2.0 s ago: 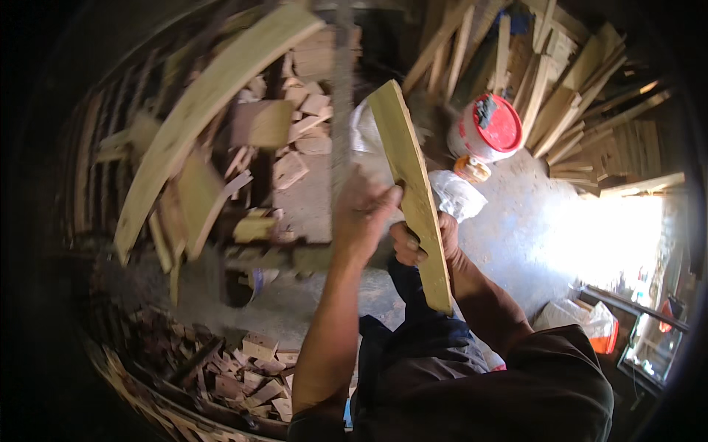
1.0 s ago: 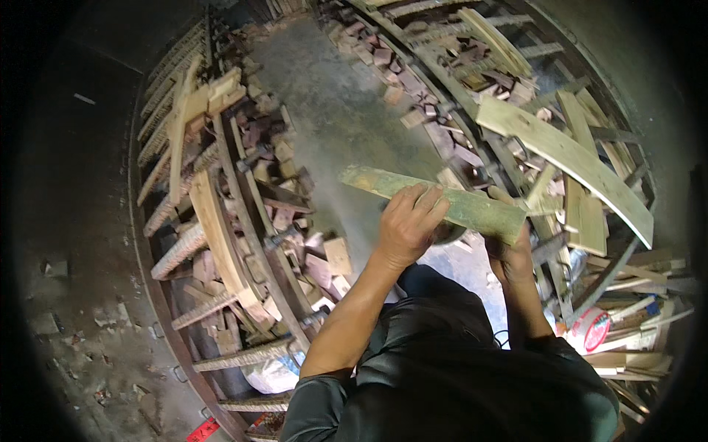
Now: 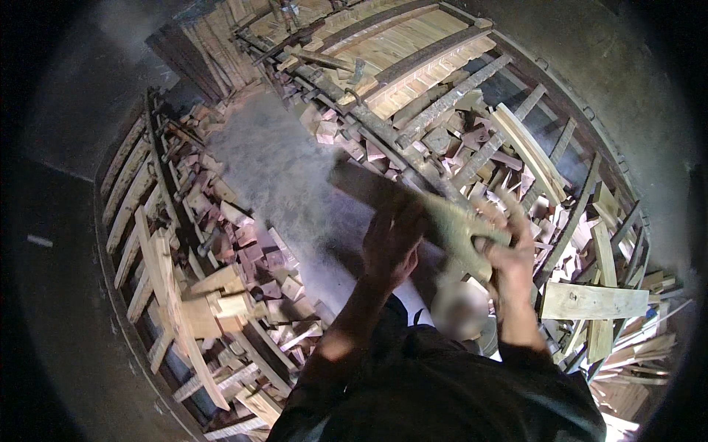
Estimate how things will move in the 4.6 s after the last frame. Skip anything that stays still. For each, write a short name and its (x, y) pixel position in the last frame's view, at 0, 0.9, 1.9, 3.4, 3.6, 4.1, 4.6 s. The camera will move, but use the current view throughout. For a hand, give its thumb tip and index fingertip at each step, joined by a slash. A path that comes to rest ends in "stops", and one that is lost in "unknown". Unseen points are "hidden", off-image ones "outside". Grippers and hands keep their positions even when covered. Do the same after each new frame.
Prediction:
tapered wooden wedge plank: (426, 215) (410, 31) (387, 68) (384, 74) (391, 43) (335, 5) (341, 28)
wooden-handled hatchet: (330, 62) (330, 62) (330, 62) (330, 62) (330, 62) (338, 64) (347, 72)
left hand: (413, 232)/(424, 220) (282, 166)/(283, 163) (323, 87)/(327, 88) (390, 86)/(407, 76) (383, 39)/(394, 29) outside outside
right hand: (484, 246)/(499, 192) (432, 39)/(412, 19) (389, 84)/(385, 60) (392, 79)/(392, 65) (402, 50)/(425, 39) (318, 69)/(334, 68) (328, 63)/(334, 71)

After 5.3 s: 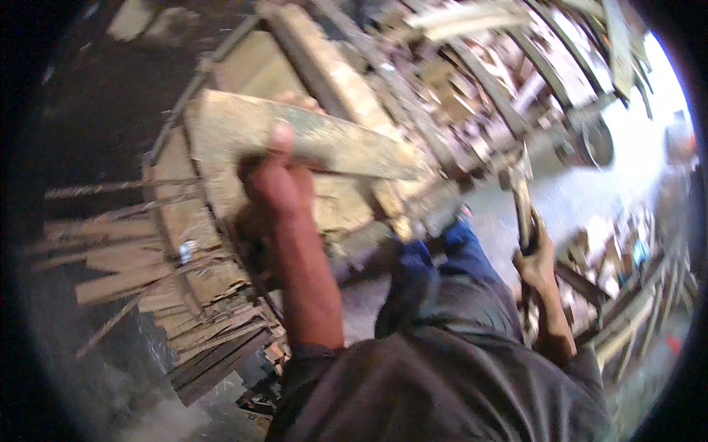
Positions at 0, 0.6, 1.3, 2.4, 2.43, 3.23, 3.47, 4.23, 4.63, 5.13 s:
tapered wooden wedge plank: (304, 137) (483, 168) (462, 161) (467, 165) (467, 166) (470, 166) (470, 166) (471, 170) (451, 172) (441, 166)
wooden-handled hatchet: (521, 199) (550, 200) (611, 168) (566, 165) (567, 166) (656, 185) (565, 179) (596, 159) (514, 172) (497, 163)
left hand: (290, 128)/(283, 97) (508, 163)/(504, 138) (502, 159)/(498, 138) (504, 165)/(501, 143) (504, 165)/(502, 144) (501, 167)/(497, 138) (495, 171)/(483, 130) (471, 194)/(448, 159) (502, 173)/(499, 149) (513, 176)/(511, 148)
right hand: (523, 248)/(534, 208) (538, 241)/(548, 230) (600, 184)/(609, 169) (570, 205)/(574, 196) (575, 205)/(579, 197) (657, 167)/(652, 169) (601, 192)/(603, 186) (592, 184)/(590, 181) (519, 210)/(516, 202) (502, 209)/(501, 196)

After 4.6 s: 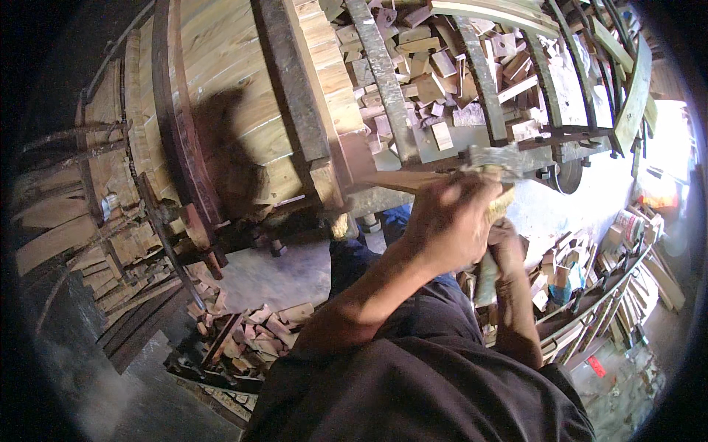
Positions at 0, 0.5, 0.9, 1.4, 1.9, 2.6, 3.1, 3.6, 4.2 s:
tapered wooden wedge plank: (420, 185) (411, 175) (407, 171) (430, 166) (397, 203) (387, 189) (382, 205) (381, 211) (377, 214)
wooden-handled hatchet: (494, 199) (475, 187) (458, 179) (445, 186) (421, 207) (530, 164) (512, 147) (502, 141) (522, 159)
left hand: (486, 208)/(495, 180) (500, 218)/(510, 185) (501, 221)/(510, 182) (357, 232)/(368, 111) (413, 303)/(403, 177) (409, 287)/(433, 214) (311, 295)/(299, 146) (329, 218)/(311, 133) (280, 285)/(266, 148)
right hand: (482, 234)/(480, 223) (464, 229)/(466, 212) (458, 245)/(459, 234) (436, 255)/(434, 238) (415, 246)/(418, 232) (505, 183)/(500, 186) (497, 183)/(494, 180) (493, 182)/(490, 184) (484, 192)/(486, 188)

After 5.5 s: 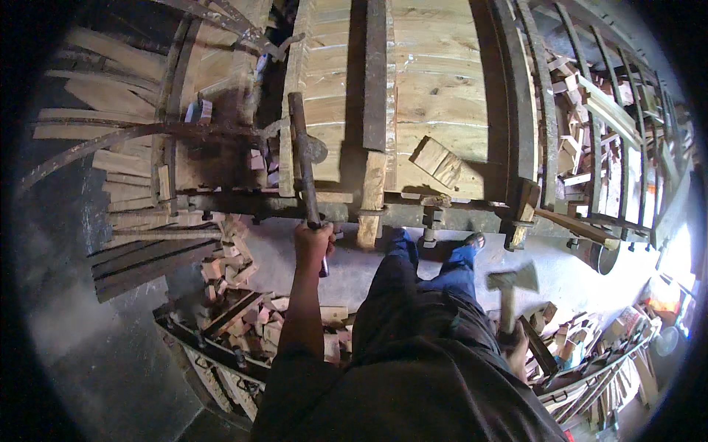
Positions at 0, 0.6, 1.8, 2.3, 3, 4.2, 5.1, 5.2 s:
wooden-handled hatchet: (508, 306) (431, 158) stops
metal T-handle socket wrench: (304, 164) (399, 182) (495, 275) (496, 273) (533, 277) (508, 280) (548, 280) (547, 271)
left hand: (329, 223)/(320, 220) (354, 272)/(345, 262) (455, 267)/(450, 254) (447, 267)/(445, 258) (467, 242)/(476, 228) (396, 139)/(389, 112) (385, 145)/(382, 126) (385, 145)/(381, 126)
right hand: (501, 334)/(508, 326) (413, 248)/(431, 212) (495, 274)/(506, 259) (495, 271)/(505, 259) (575, 292)/(579, 295) (463, 284)/(453, 283) (553, 327)/(559, 325) (568, 323)/(572, 322)

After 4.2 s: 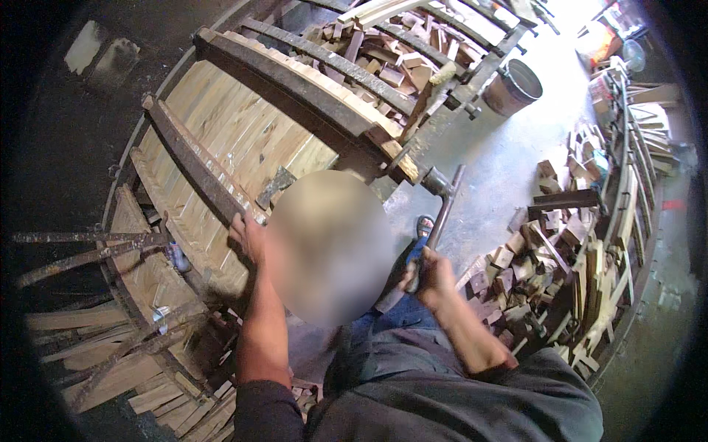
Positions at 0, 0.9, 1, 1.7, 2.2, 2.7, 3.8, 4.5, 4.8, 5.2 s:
metal T-handle socket wrench: (445, 208) (455, 188) (453, 186) (443, 253) (503, 199) (476, 224) (445, 223) (452, 218) (446, 208) (435, 206)
left hand: (269, 221)/(248, 210) (268, 231)/(255, 223) (269, 232)/(255, 224) (257, 235)/(248, 229) (257, 233)/(245, 227) (436, 281)/(425, 269) (413, 255)/(403, 255) (414, 257)/(407, 258) (411, 265)/(400, 255) (409, 280)/(395, 277)
right hand: (426, 250)/(417, 259) (524, 186)/(528, 177) (535, 165)/(539, 159) (481, 162)/(482, 164) (500, 173)/(496, 172) (451, 253)/(446, 247) (447, 197)/(442, 187) (445, 241)/(442, 233) (404, 270)/(400, 267) (418, 275)/(410, 273)

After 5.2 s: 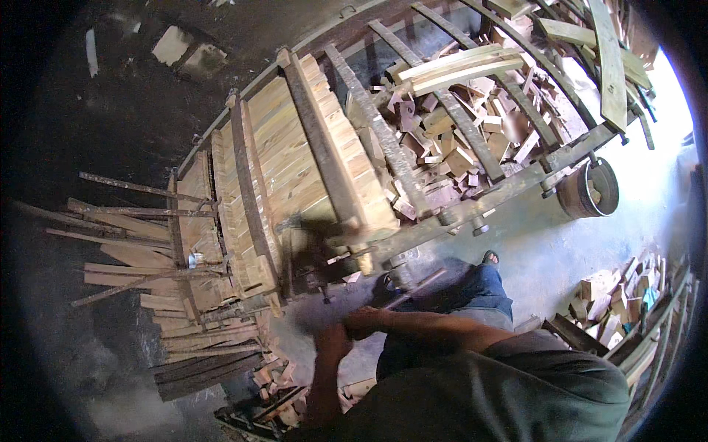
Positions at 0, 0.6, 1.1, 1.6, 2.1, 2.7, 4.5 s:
metal T-handle socket wrench: (409, 292) (403, 298) (394, 318) (388, 303) (389, 304) (411, 287) (457, 306)
left hand: (351, 334)/(345, 326) (373, 338)/(366, 327) (340, 307)/(345, 298) (380, 321)/(385, 313) (386, 346)/(393, 339) (435, 342)/(443, 334) (463, 305)/(456, 309)
right hand: (352, 336)/(352, 331) (373, 331)/(374, 327) (340, 336)/(345, 332) (348, 325)/(350, 322) (351, 330)/(355, 323) (433, 314)/(441, 301) (475, 308)/(459, 310)

